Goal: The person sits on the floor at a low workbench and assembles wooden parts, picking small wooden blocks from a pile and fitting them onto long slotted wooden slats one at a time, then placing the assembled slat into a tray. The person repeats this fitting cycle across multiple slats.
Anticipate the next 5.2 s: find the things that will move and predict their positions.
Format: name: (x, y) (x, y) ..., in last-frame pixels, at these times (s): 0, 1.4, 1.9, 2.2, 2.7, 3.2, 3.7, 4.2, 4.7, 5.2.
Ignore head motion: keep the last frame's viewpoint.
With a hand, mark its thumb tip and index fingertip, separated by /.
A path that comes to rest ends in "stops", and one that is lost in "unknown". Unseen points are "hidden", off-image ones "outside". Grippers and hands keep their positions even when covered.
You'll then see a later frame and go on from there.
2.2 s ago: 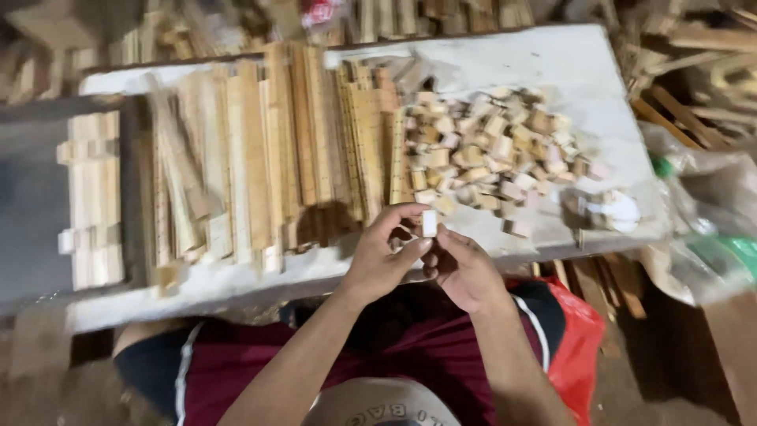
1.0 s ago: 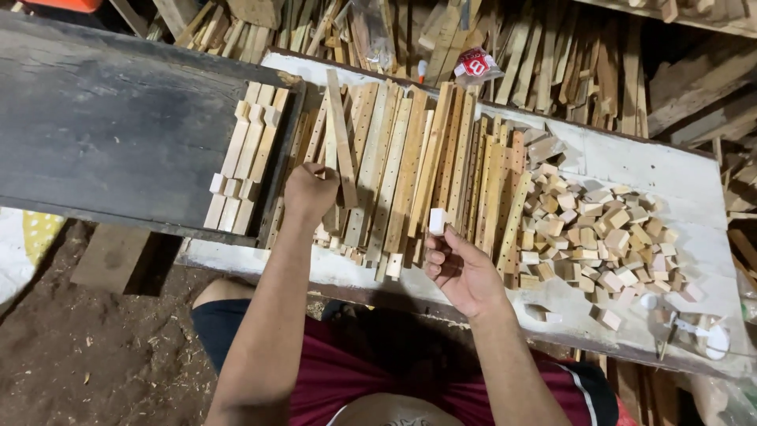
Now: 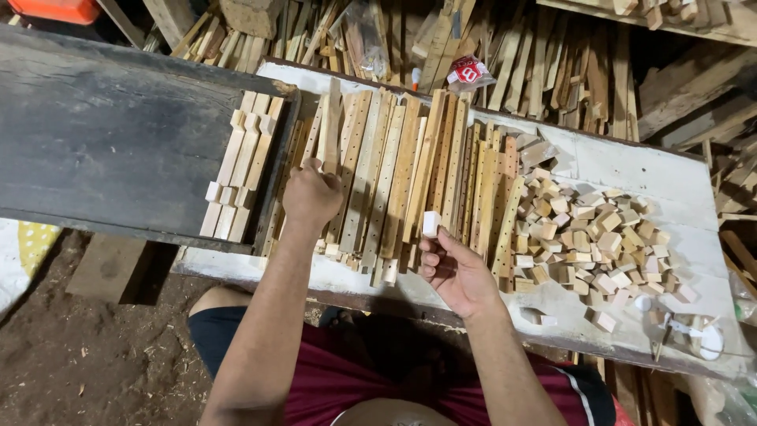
small whitish wooden block: (431, 224) (413, 214) (420, 210) (431, 206) (458, 222) (467, 226) (443, 265) (432, 266) (423, 259) (424, 259)
light tan drilled wooden slat: (349, 157) (345, 157) (347, 138) (381, 185) (400, 219) (423, 249) (433, 289) (431, 280) (432, 274) (432, 274)
left hand: (333, 181)/(321, 172) (358, 191)/(340, 185) (350, 166)/(340, 164) (380, 207)/(393, 201) (418, 235)/(418, 229) (414, 235)/(413, 215) (430, 270)/(435, 244) (426, 273)/(436, 252) (433, 269)/(428, 243) (437, 273)/(430, 241)
right hand: (442, 231)/(427, 237) (424, 221)/(409, 228) (430, 218)/(415, 225) (441, 214)/(428, 220) (457, 227)/(455, 236) (469, 228)/(468, 236) (443, 268)/(453, 272) (429, 278)/(448, 271) (427, 273)/(439, 262) (430, 268)/(433, 265)

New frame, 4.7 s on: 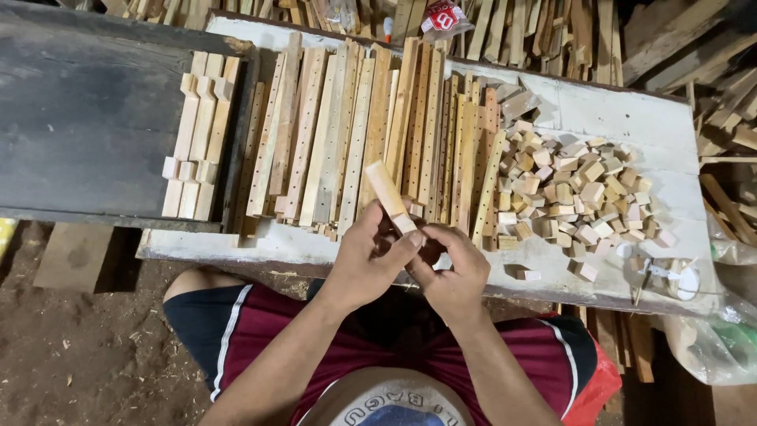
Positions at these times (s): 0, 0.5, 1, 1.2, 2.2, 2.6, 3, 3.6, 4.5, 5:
small whitish wooden block: (405, 225) (404, 225) (402, 225) (408, 223) (401, 224) (404, 224) (414, 222) (406, 221) (405, 222) (344, 177)
light tan drilled wooden slat: (414, 240) (414, 240) (412, 240) (416, 238) (412, 240) (415, 241) (418, 250) (418, 242) (417, 242) (374, 202)
left hand: (415, 235)/(409, 208) (418, 238)/(410, 205) (417, 238)/(413, 208) (419, 236)/(411, 207) (415, 235)/(412, 208) (417, 236)/(412, 211) (427, 248)/(413, 202) (419, 236)/(412, 204) (418, 235)/(411, 207) (355, 179)/(348, 170)
right hand: (410, 239)/(421, 227) (412, 234)/(415, 230) (407, 237)/(413, 230) (410, 233)/(415, 230) (401, 237)/(413, 237) (401, 235)/(413, 240) (409, 232)/(418, 234) (404, 235)/(412, 239) (405, 234)/(414, 241) (434, 255)/(430, 267)

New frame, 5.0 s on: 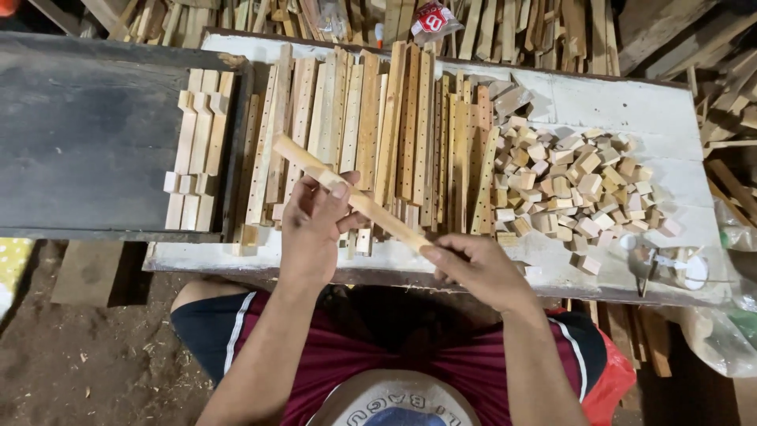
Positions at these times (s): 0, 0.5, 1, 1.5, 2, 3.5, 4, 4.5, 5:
small whitish wooden block: (332, 182) (344, 177) (363, 198) (368, 201) (349, 181) (474, 304) (498, 312) (483, 290) (468, 267)
light tan drilled wooden slat: (364, 205) (375, 216) (390, 221) (391, 221) (376, 214) (445, 252) (459, 259) (449, 261) (444, 253)
small pinkish wooden block: (532, 271) (532, 271) (532, 271) (532, 271) (532, 271) (533, 263) (525, 237) (456, 244) (436, 241)
left hand: (342, 183)/(338, 175) (366, 210)/(358, 182) (369, 199)/(370, 205) (377, 201)/(373, 195) (360, 183)/(359, 181) (434, 225)/(431, 217) (450, 242)/(443, 218) (438, 248)/(438, 221) (428, 258)/(433, 222)
right hand: (427, 255)/(426, 266) (409, 270)/(413, 279) (370, 220)/(375, 207) (376, 216)/(382, 217) (378, 237)/(404, 199) (526, 274)/(542, 266) (515, 247)/(538, 242) (450, 253)/(470, 243) (432, 249)/(449, 243)

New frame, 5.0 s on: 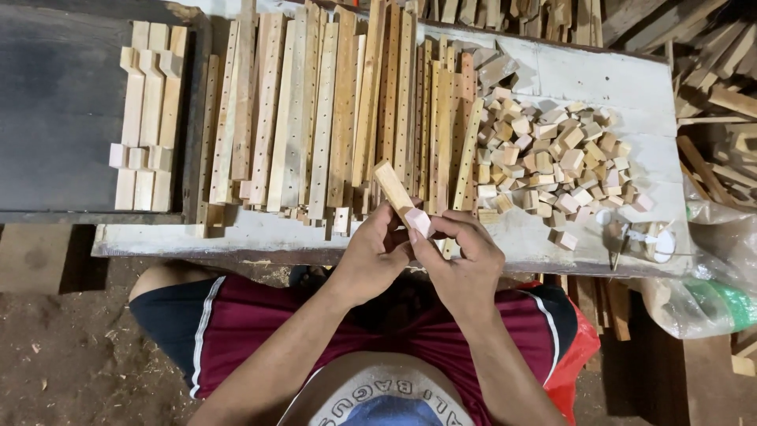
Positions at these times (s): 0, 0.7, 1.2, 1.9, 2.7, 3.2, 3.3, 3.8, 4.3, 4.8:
small whitish wooden block: (451, 248) (443, 250) (443, 250) (442, 251) (444, 292) (446, 318) (450, 319) (453, 317) (448, 319) (456, 310)
light tan drilled wooden slat: (426, 234) (423, 236) (421, 239) (425, 237) (419, 243) (417, 255) (420, 258) (425, 253) stops
small pinkish wooden block: (418, 221) (412, 224) (409, 224) (413, 224) (409, 228) (400, 206) (405, 206) (406, 201) (403, 205) (417, 206)
left hand: (409, 239)/(415, 200) (415, 236)/(410, 201) (420, 240)/(416, 213) (426, 233)/(414, 198) (415, 242)/(411, 209) (415, 218)/(409, 199) (396, 193)/(409, 192) (357, 180)/(414, 177) (361, 184)/(417, 177) (408, 205)/(417, 179)
right hand: (414, 229)/(432, 223) (419, 231)/(430, 226) (418, 230)/(425, 228) (422, 233)/(433, 229) (418, 232)/(424, 229) (423, 245)/(430, 269) (421, 239)/(427, 265) (424, 239)/(426, 251) (425, 239)/(425, 245) (428, 232)/(428, 250)

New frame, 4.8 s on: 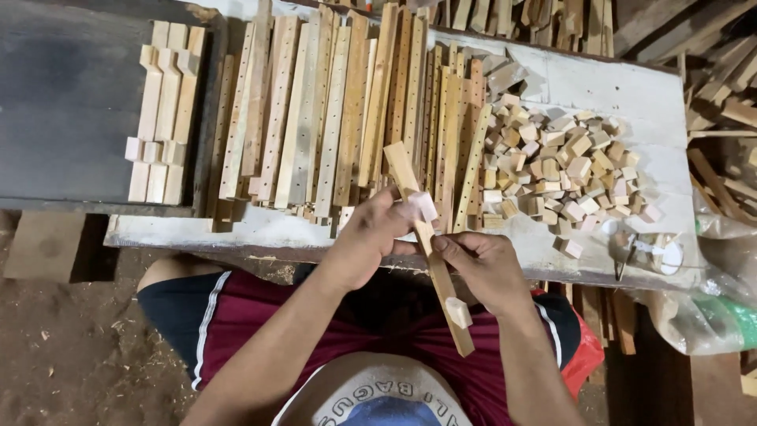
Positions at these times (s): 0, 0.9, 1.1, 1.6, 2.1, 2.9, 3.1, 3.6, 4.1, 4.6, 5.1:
small whitish wooden block: (458, 312) hidden hidden hidden hidden (423, 298) (394, 280) (145, 207) (133, 174) (124, 148) (140, 152)
light tan drilled wooden slat: (429, 248) (430, 240) (430, 240) (429, 238) (426, 240) (411, 239) (385, 217) (117, 144) (89, 103) (119, 109) (134, 115)
small pinkish wooden block: (422, 207) (417, 218) (417, 218) (416, 216) (412, 214) (399, 169) (373, 147) (88, 65) (94, 51) (115, 51) (132, 55)
left hand: (414, 205)/(423, 182) (428, 235)/(425, 195) (425, 232)/(422, 196) (423, 230)/(421, 200) (428, 230)/(427, 200) (420, 177)/(403, 179) (405, 224)/(383, 232) (125, 147)/(140, 139) (92, 107)/(94, 108) (113, 109)/(107, 102) (119, 109)/(130, 108)
right hand: (433, 233)/(432, 252) (429, 221)/(422, 225) (429, 220)/(425, 222) (426, 219)/(425, 223) (420, 222)/(422, 224) (417, 249)/(412, 263) (390, 235)/(389, 253) (240, 219)/(242, 206) (215, 226)/(223, 213) (196, 228)/(209, 223) (210, 228)/(221, 222)

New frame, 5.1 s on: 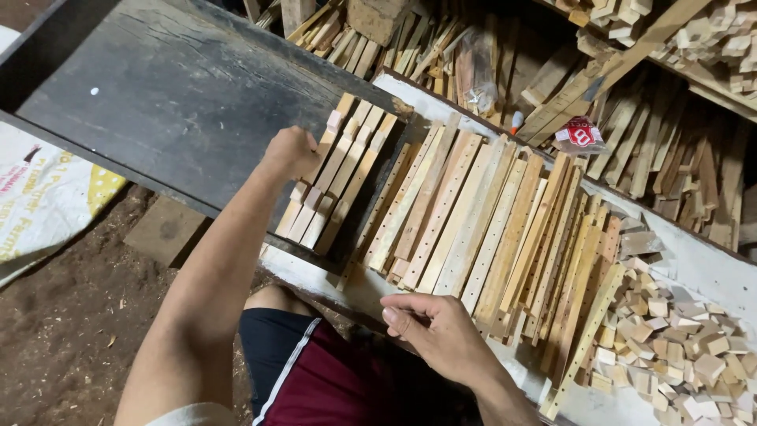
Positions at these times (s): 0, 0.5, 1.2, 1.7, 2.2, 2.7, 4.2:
greyish drilled wooden slat: (427, 187) (427, 187) (428, 179) (490, 193) (521, 223) (529, 215) (534, 229)
pale pink drilled wooden slat: (442, 211) (442, 211) (442, 211) (442, 211) (441, 208) (456, 222) (514, 277)
left hand: (305, 157)/(311, 158) (334, 146)/(335, 150) (428, 231)/(409, 213) (489, 284)/(496, 285) (437, 243)/(419, 236) (429, 256)/(431, 247) (694, 403)/(691, 413)
right hand: (386, 316)/(381, 303) (413, 270)/(412, 256) (484, 297)/(482, 288) (491, 301)/(478, 294) (527, 301)/(520, 294) (537, 296)/(538, 287) (664, 412)/(651, 409)

